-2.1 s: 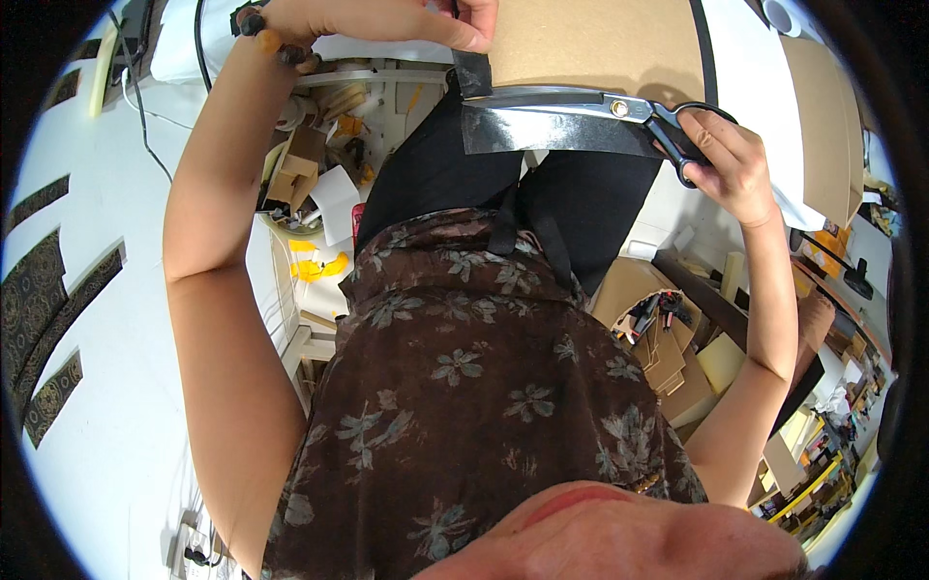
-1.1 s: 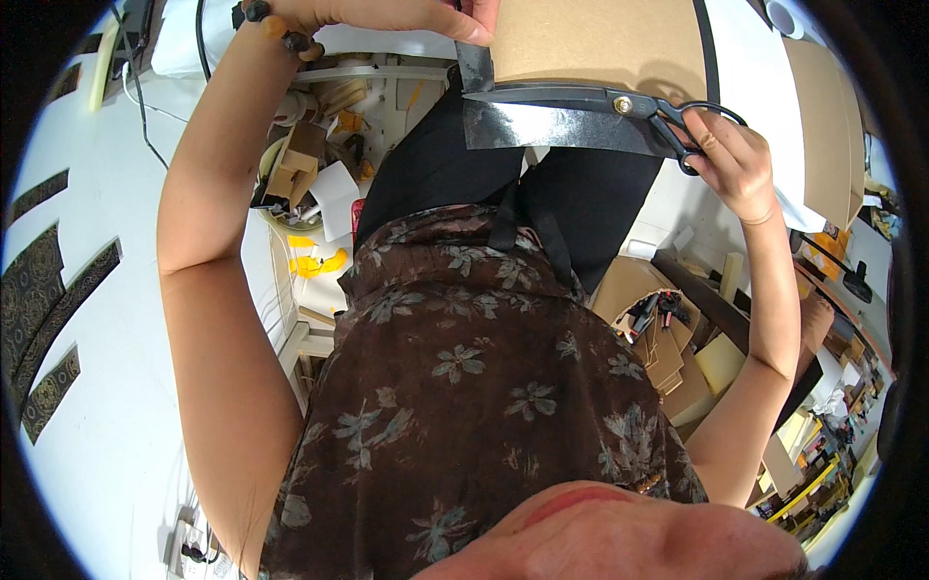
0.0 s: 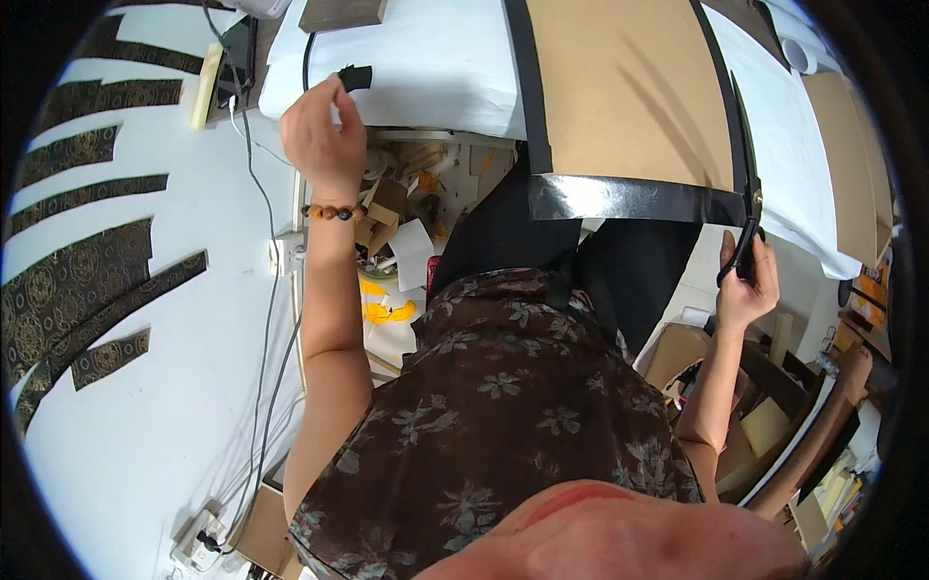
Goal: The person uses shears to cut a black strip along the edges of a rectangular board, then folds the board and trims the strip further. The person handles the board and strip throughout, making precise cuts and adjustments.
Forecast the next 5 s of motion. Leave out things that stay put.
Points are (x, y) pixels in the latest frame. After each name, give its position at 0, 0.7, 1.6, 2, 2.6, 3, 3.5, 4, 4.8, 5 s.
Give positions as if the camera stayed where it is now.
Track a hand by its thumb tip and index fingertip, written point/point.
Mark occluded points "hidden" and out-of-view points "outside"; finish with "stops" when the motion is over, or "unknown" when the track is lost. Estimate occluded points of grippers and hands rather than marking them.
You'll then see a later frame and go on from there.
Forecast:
black-handled shears: (755, 196) (775, 241) (818, 147) (859, 148) (859, 148) (821, 132) (789, 123) (768, 118) (793, 162) (793, 162)
board covered in black fabric: (624, 80) (628, 98) (621, 76) (609, 70) (624, 45) outside (748, 71) (625, 92) (614, 108) (613, 119)
left hand: (346, 88)/(341, 80) (536, 159)/(542, 141) (537, 176)/(544, 145) (544, 179)/(546, 149) (558, 187)/(558, 135) outside (720, 57)/(746, 44) (551, 160)/(571, 109) (641, 49)/(632, 47) (737, 133)/(759, 108)
right hand: (729, 239)/(751, 229) (701, 248)/(725, 246) (780, 182)/(788, 168) (726, 179)/(743, 180) (757, 131)/(774, 128) unknown

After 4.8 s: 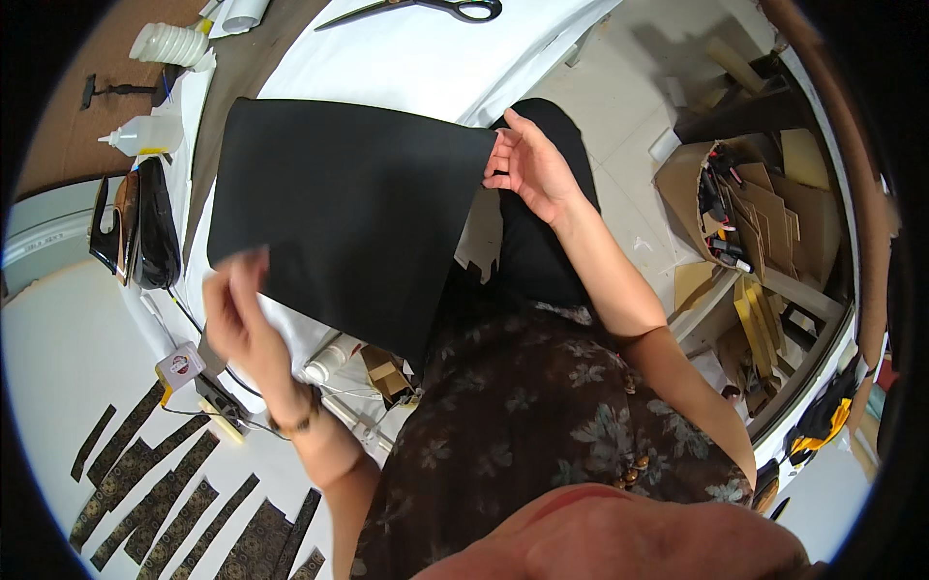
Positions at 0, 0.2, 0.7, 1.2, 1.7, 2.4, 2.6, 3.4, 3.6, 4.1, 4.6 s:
board covered in black fabric: (356, 210) (357, 226) (366, 188) (367, 178) (370, 182) (366, 187) (366, 184) (367, 180) (361, 191) (367, 182) (360, 198)
left hand: (262, 260)/(265, 254) (384, 117)/(365, 67) (386, 118)/(359, 61) (384, 121)/(356, 65) (379, 117)/(350, 65) (388, 118)/(361, 64) (390, 118)/(363, 63) (385, 117)/(352, 64) unknown
right hand: (506, 113)/(491, 150) (469, 116)/(474, 147) (447, 144)/(470, 172) (446, 167)/(464, 183) (442, 171)/(454, 183) (424, 167)/(442, 176) (425, 167)/(447, 175) (444, 172)/(472, 194) (445, 176)/(473, 197) (439, 178)/(464, 193) (452, 152)/(443, 182)

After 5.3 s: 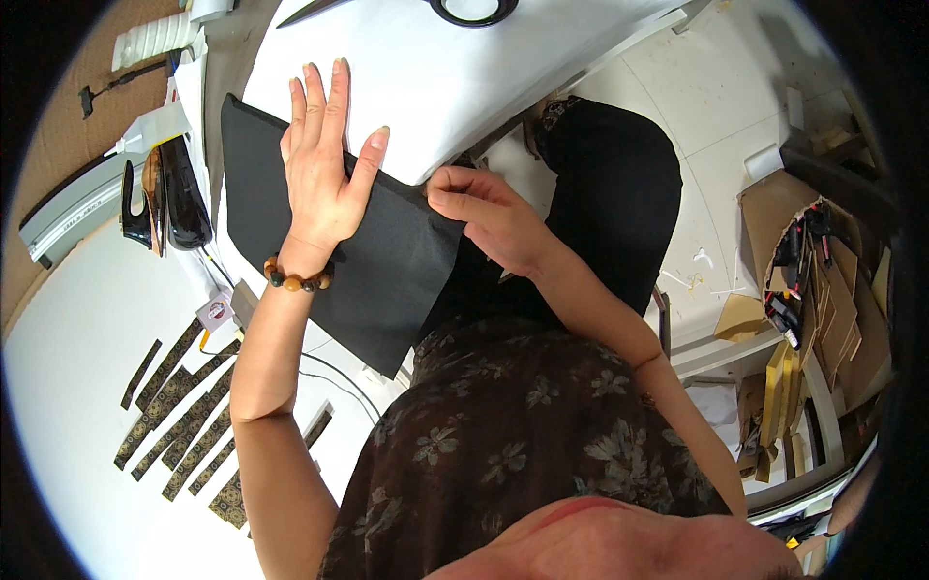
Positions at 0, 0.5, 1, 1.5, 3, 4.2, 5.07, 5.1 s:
right hand: (433, 198)/(440, 215) (439, 202)/(440, 209) (439, 198)/(435, 215) (425, 212)/(437, 218) (422, 204)/(432, 203) (467, 165)/(465, 171) (474, 157)/(467, 154) (475, 156)/(469, 155)

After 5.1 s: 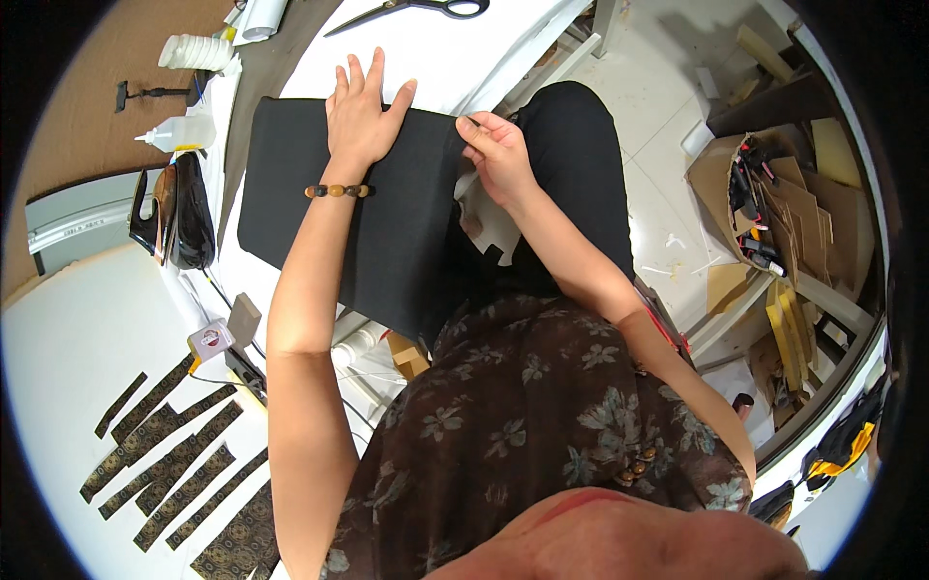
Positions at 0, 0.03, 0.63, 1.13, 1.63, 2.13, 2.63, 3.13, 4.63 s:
right hand: (462, 120)/(456, 123) (463, 120)/(457, 124) (443, 136)/(434, 133) (449, 145)/(444, 143) (446, 161)/(438, 156) (444, 177)/(436, 172) (441, 190)/(433, 188) (433, 202)/(428, 187) (445, 236)/(434, 229)

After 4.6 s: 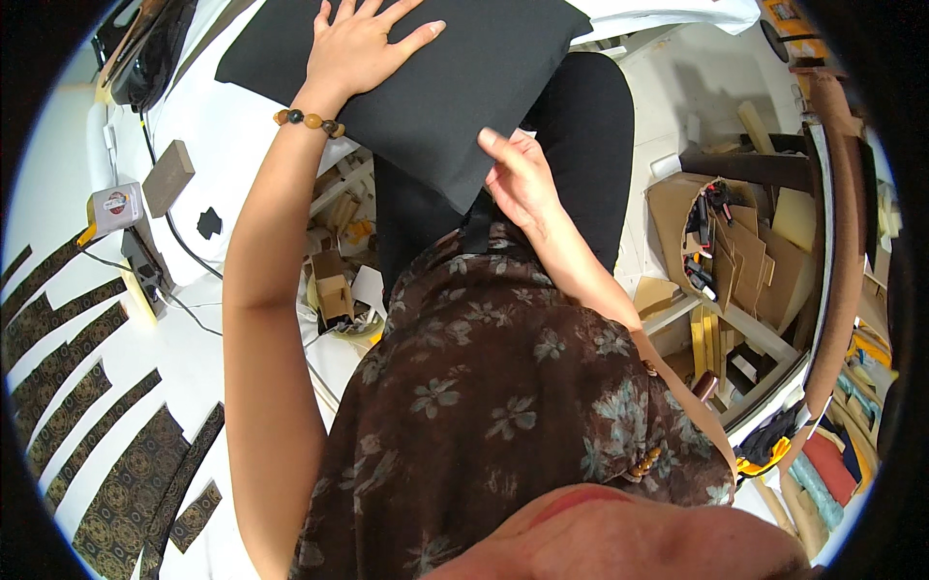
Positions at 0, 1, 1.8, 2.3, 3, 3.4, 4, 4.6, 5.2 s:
board covered in black fabric: (414, 65) (417, 55) (420, 57) (419, 60) (427, 63) (440, 31) (447, 46) stops
left hand: (436, 28)/outside (431, 35)/outside (434, 24)/outside (438, 21)/outside (424, 39)/outside (420, 17)/outside (441, 36)/outside stops
right hand: (492, 128)/(471, 121) (522, 66)/(513, 60) (482, 118)/(469, 116) (455, 155)/(453, 145) (456, 178)/(451, 171) (439, 172)/(433, 163) (444, 170)/(433, 151) (442, 169)/(438, 159) (436, 167)/(436, 160)

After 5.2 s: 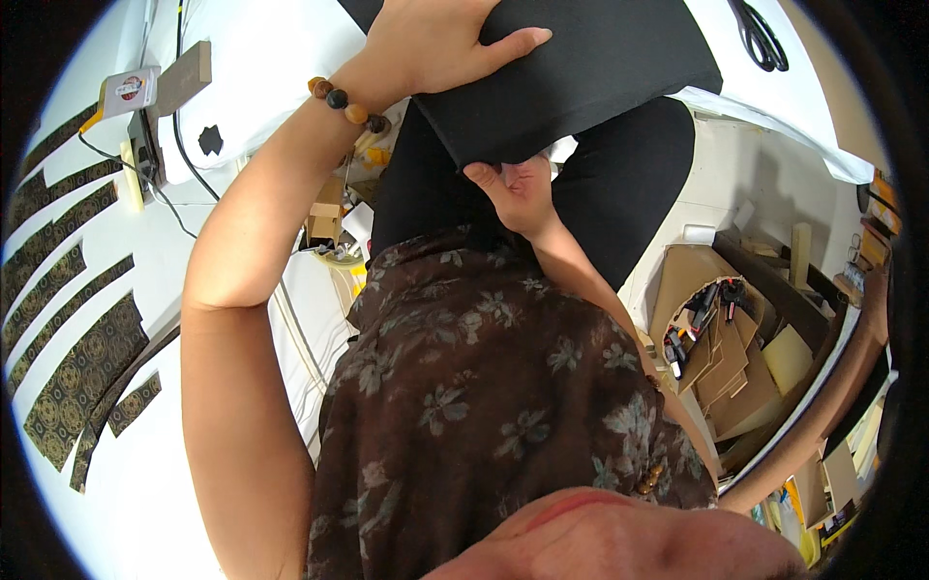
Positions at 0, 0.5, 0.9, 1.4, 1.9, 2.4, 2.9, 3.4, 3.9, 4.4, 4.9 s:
board covered in black fabric: (544, 43) (528, 18) (527, 11) (524, 11) (526, 8) (525, 7) (534, 16) (527, 7) (530, 7) (526, 7) (523, 0)
right hand: (465, 166)/(469, 157) (472, 162)/(471, 161) (471, 138)/(478, 125) (498, 133)/(498, 127) (465, 151)/(473, 131) (480, 157)/(481, 153) (474, 167)/(475, 151) (485, 160)/(485, 138) (485, 147)/(502, 141) (483, 145)/(504, 125) (529, 116)/(539, 95)

